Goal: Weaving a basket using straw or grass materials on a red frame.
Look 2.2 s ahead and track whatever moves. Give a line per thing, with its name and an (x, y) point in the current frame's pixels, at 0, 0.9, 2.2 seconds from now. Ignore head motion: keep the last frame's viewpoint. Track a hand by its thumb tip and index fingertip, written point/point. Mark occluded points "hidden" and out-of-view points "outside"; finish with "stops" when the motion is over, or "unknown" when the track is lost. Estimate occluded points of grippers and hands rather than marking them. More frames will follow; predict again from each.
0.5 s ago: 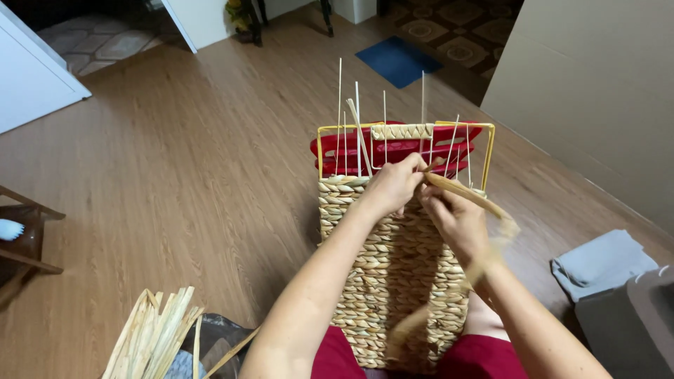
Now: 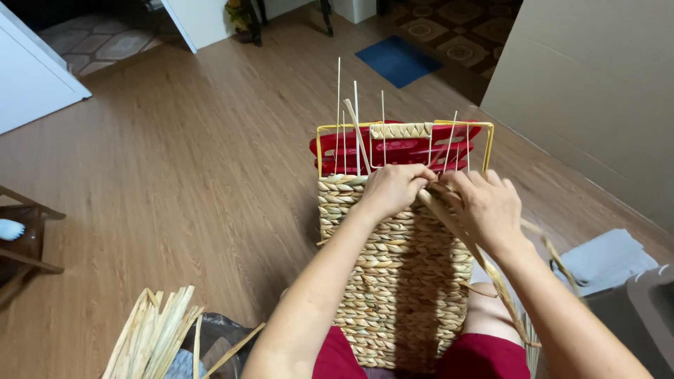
dried straw weaving strand: (532, 228) (473, 200) (498, 199)
left hand: (425, 177)/(430, 175) (436, 182)/(439, 179) (445, 176)/(448, 176)
right hand: (447, 191)/(450, 175) (470, 210)/(473, 203) (485, 198)/(498, 195)

